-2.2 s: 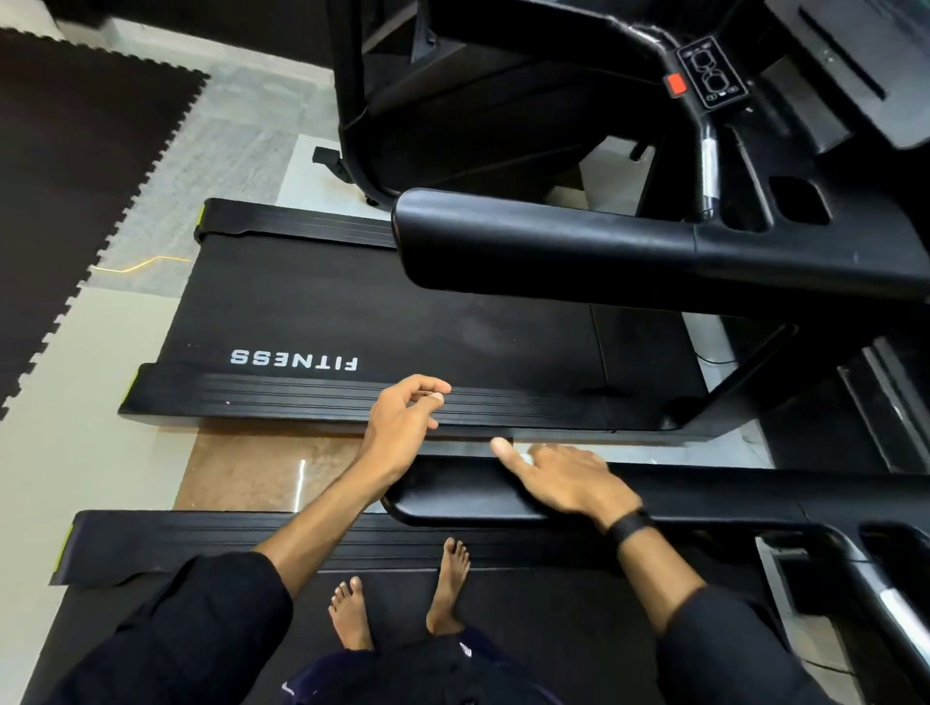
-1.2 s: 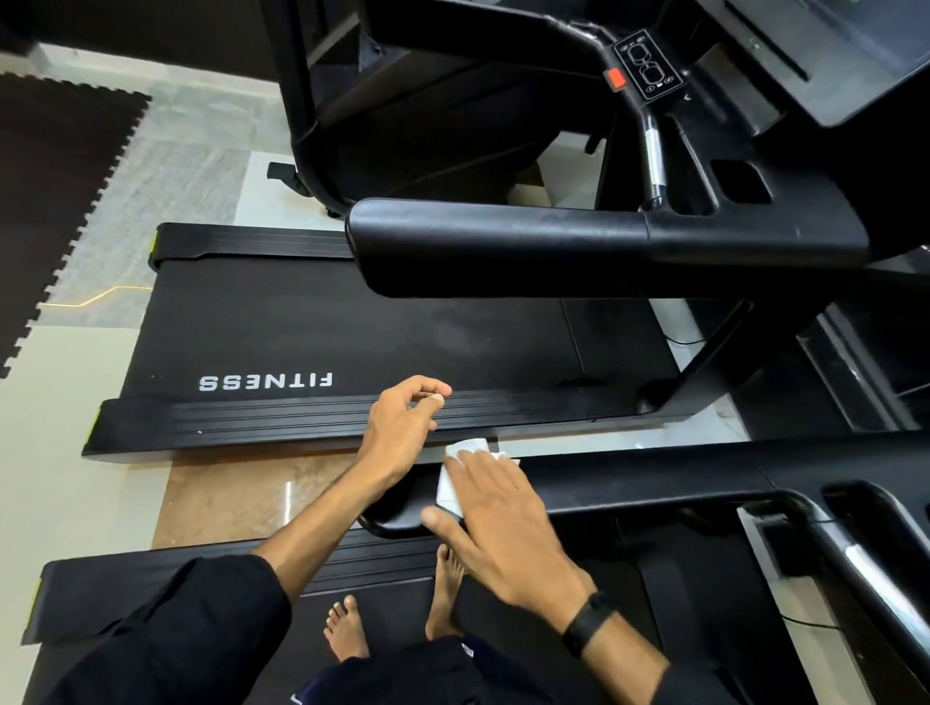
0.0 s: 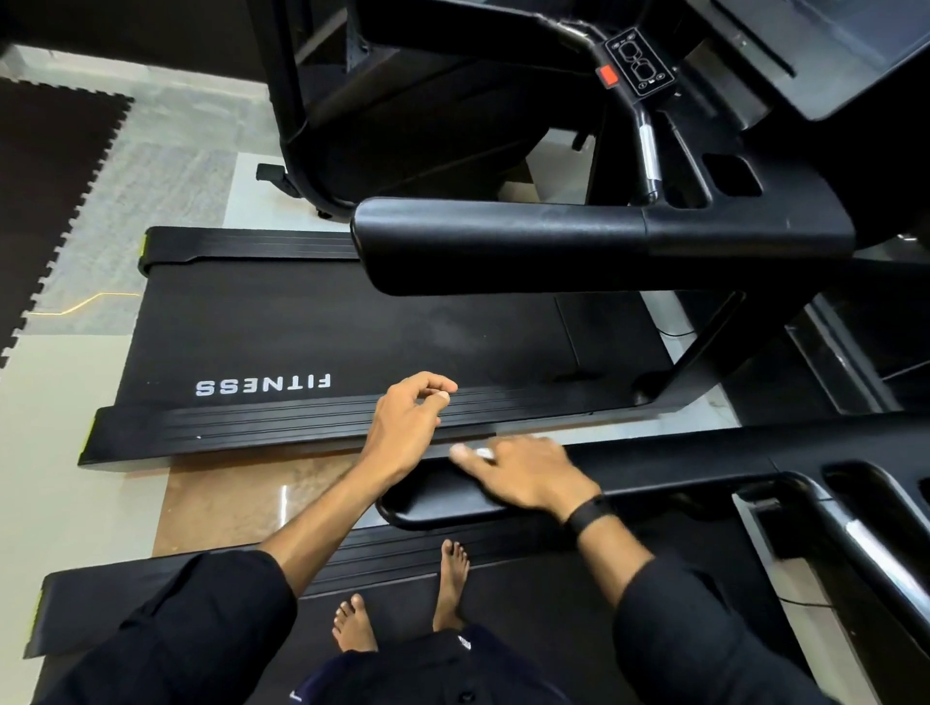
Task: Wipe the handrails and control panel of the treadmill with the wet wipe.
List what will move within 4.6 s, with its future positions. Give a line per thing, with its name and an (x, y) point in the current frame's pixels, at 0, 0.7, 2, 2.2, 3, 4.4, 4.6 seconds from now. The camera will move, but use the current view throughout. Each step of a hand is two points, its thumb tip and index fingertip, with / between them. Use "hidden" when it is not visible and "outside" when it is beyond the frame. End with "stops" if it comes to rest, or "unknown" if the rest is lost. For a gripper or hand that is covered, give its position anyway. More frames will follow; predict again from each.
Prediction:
white wet wipe: (482, 452) hidden hidden (574, 438) (743, 443) (924, 421) (914, 406)
left hand: (443, 395)/(460, 392) (478, 405)/(495, 403) (550, 385)/(564, 381) (561, 377)/(574, 374) (640, 384)/(659, 387) (755, 360)/(769, 366) (762, 375)/(773, 382)
right hand: (457, 450)/(498, 461) (492, 441)/(520, 456) (608, 410)/(617, 433) (553, 455)/(561, 447) (721, 485)/(713, 433) (879, 432)/(897, 418) (850, 397)/(874, 422)

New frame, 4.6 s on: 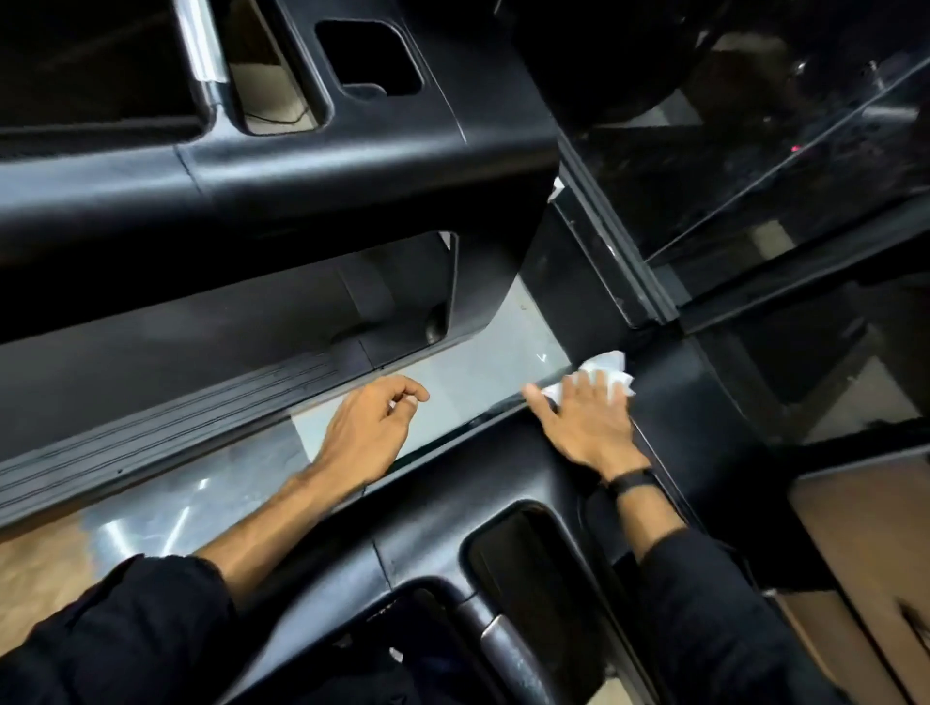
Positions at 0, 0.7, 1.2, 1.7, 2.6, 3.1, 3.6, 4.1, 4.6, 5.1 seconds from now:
white wet wipe: (599, 375) (651, 338) (626, 345) (578, 383) (758, 451) (715, 409) (751, 531) (635, 592) (591, 543) (588, 510)
left hand: (413, 396)/(428, 403) (447, 381)/(467, 385) (458, 368)/(479, 373) (488, 369)/(509, 374) (512, 391)/(528, 394) (533, 415)/(550, 410) (544, 437)/(549, 417) stops
right hand: (530, 386)/(573, 389) (573, 348)/(608, 360) (582, 358)/(602, 369) (531, 393)/(562, 374) (700, 419)/(758, 451) (666, 416)/(715, 409) (670, 509)/(744, 514) (521, 584)/(594, 568) (510, 582)/(578, 541) (574, 496)/(566, 526)

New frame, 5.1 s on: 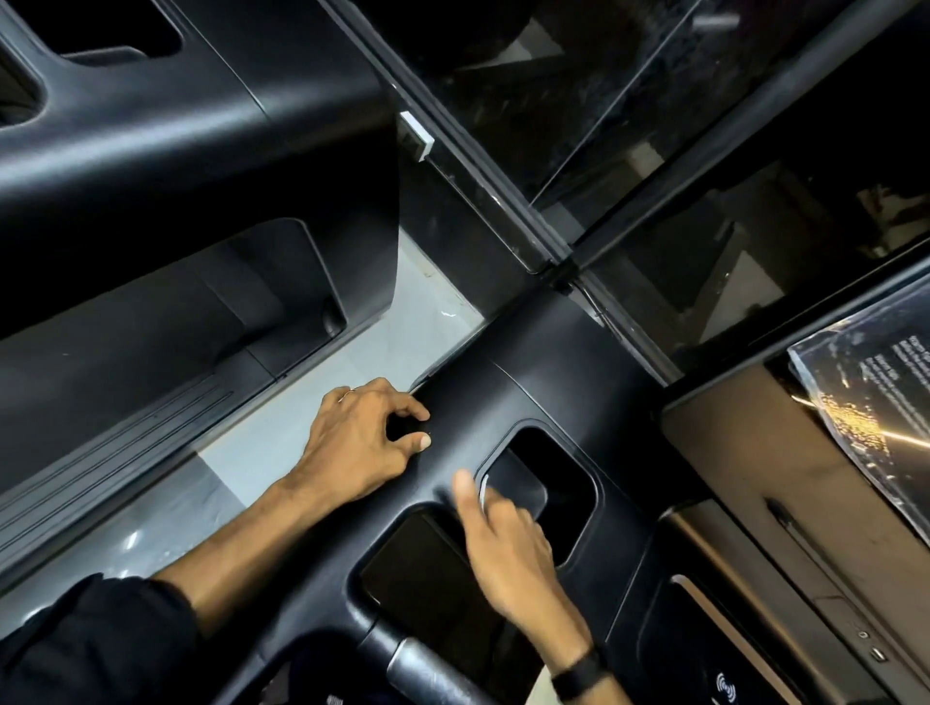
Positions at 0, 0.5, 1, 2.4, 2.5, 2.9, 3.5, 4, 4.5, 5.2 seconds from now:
white wet wipe: (484, 493) (498, 488) (530, 494) (430, 481) (428, 485) (525, 565) (657, 675) outside (670, 544) (816, 680)
left hand: (431, 434)/(429, 411) (432, 430)/(428, 409) (430, 429)/(428, 405) (356, 431)/(364, 405) (366, 437)/(371, 407) (452, 483)/(453, 443) (577, 650)/(575, 595) (619, 627)/(595, 554) (656, 544)/(634, 498) (714, 586)/(686, 505)
right hand: (463, 487)/(470, 513) (479, 497)/(466, 493) (466, 499)/(501, 525) (416, 505)/(463, 394) (416, 501)/(465, 395) (492, 606)/(587, 480) outside/(706, 573) outside/(718, 634) (642, 600)/(668, 517) (727, 608)/(797, 656)

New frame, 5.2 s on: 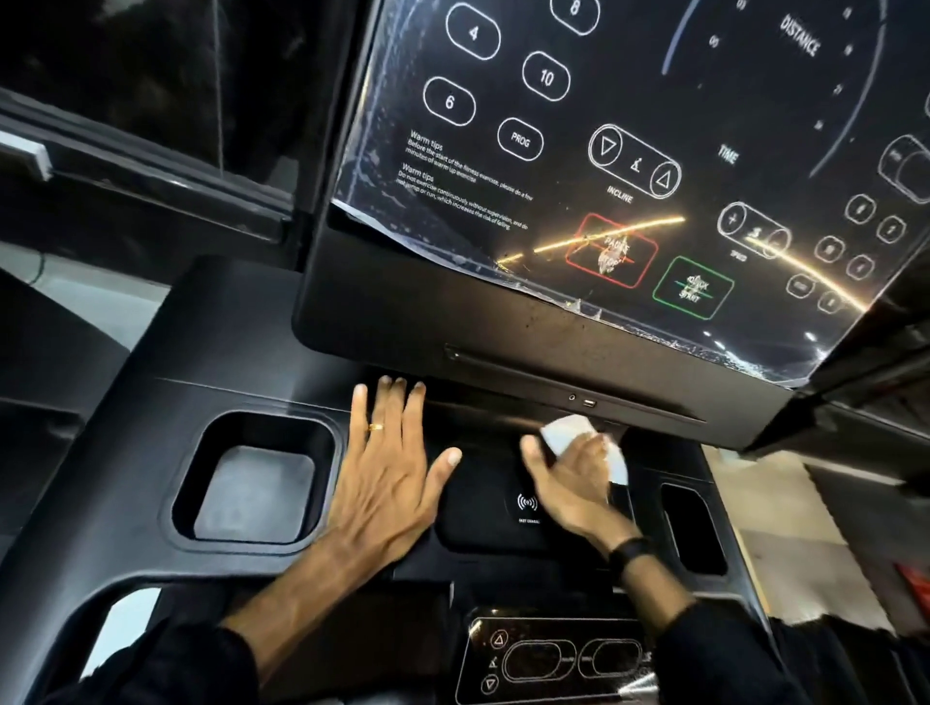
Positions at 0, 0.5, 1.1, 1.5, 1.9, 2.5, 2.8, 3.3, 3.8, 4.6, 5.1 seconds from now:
white wet wipe: (584, 445) (556, 454) (452, 563) (501, 571) (428, 607) (519, 578) (595, 565) (620, 523) (497, 475) (550, 507) (522, 547)
left hand: (452, 442)/(411, 388) (423, 410)/(393, 372) (403, 413)/(391, 370) (412, 413)/(399, 372) (414, 412)/(401, 375) (438, 428)/(413, 401) (437, 425)/(405, 406) (440, 427)/(414, 407) (443, 424)/(414, 401) (443, 427)/(415, 406) (443, 431)/(418, 408)
right hand: (504, 440)/(574, 435) (536, 488)/(567, 432) (480, 561)/(446, 553) (462, 512)/(467, 574) (458, 478)/(426, 580) (477, 489)/(452, 563) (600, 485)/(565, 550) (635, 519)/(637, 499) (491, 522)/(482, 443) (518, 557)/(534, 486) (530, 565)/(493, 548)

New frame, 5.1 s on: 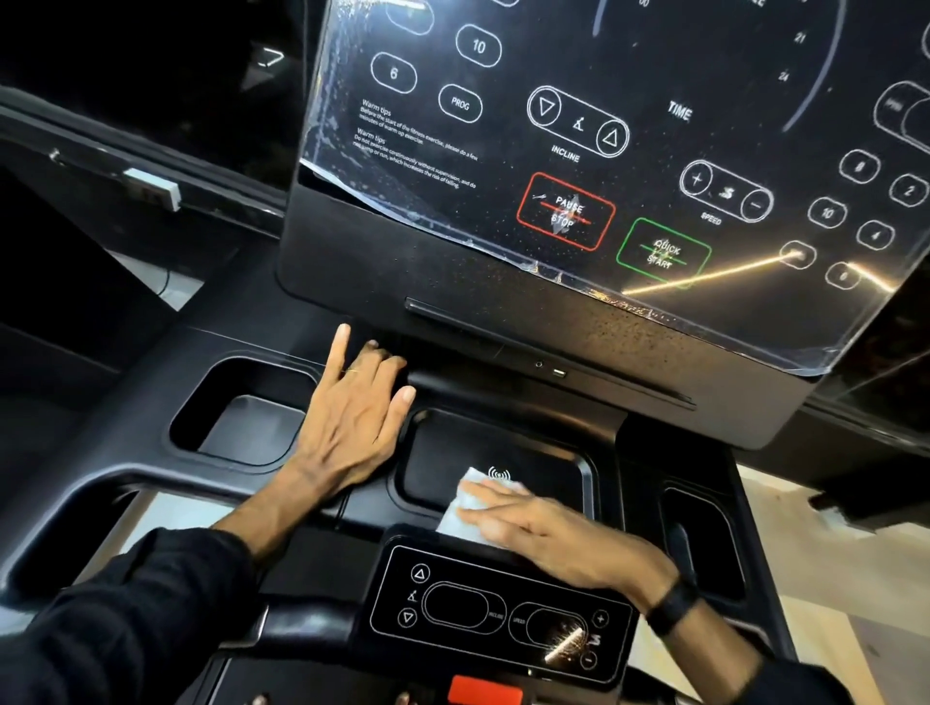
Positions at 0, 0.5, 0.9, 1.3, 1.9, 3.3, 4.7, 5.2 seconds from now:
white wet wipe: (475, 507) (521, 535) (461, 499) (608, 532) (645, 485) (763, 592) (701, 590) (710, 558)
left hand: (405, 383)/(395, 368) (409, 385)/(396, 368) (414, 392)/(402, 378) (431, 418)/(420, 405) (595, 463)/(576, 462) (651, 479)/(629, 482) (655, 472)/(633, 481) (649, 470)/(630, 477)
right hand: (478, 522)/(449, 507) (502, 521)/(509, 530) (462, 521)/(456, 518) (607, 545)/(596, 535) (632, 514)/(637, 465) (695, 582)/(732, 593) (689, 583)/(697, 607) (691, 573)/(705, 580)

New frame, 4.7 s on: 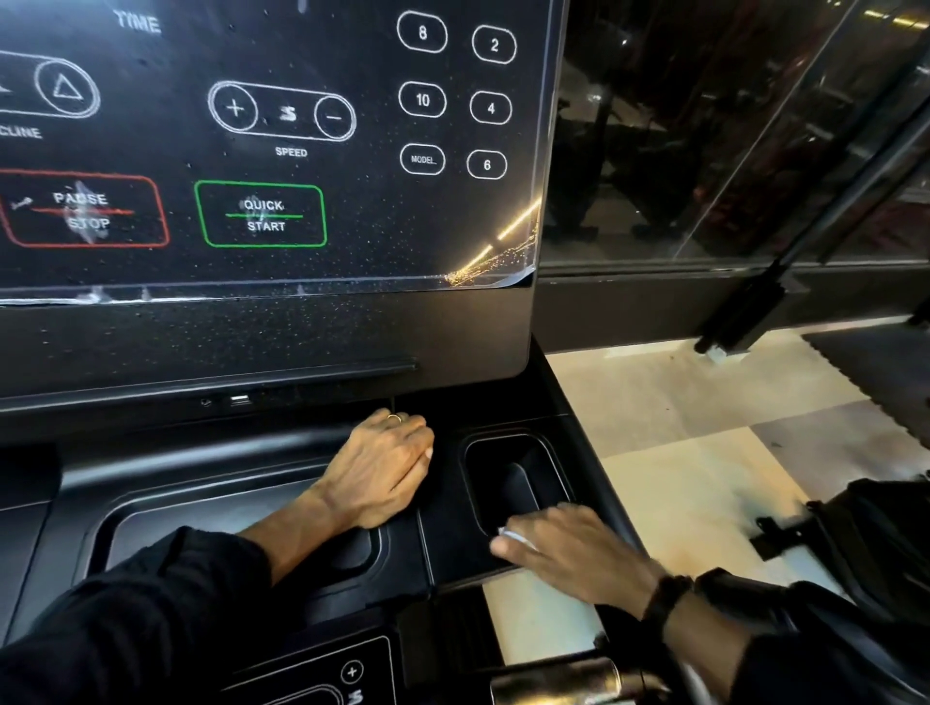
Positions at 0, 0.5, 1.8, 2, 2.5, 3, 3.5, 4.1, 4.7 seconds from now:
white wet wipe: (516, 538) (528, 493) (516, 475) (510, 476) (490, 480) (487, 425) (506, 378) (522, 338) (598, 478)
left hand: (429, 442)/(416, 460) (426, 442)/(414, 456) (426, 439)/(414, 455) (426, 440)/(414, 455) (427, 440)/(415, 456) (426, 442)/(412, 457) (421, 441)/(409, 456) (424, 452)/(411, 463) (434, 467)/(419, 471)
right hand: (493, 543)/(525, 551) (502, 525)/(540, 512) (465, 478)/(488, 512) (443, 492)/(485, 532) (482, 468)/(483, 460) (463, 452)/(484, 407) (464, 378)/(489, 343) (498, 351)/(519, 339) (555, 485)/(587, 464)

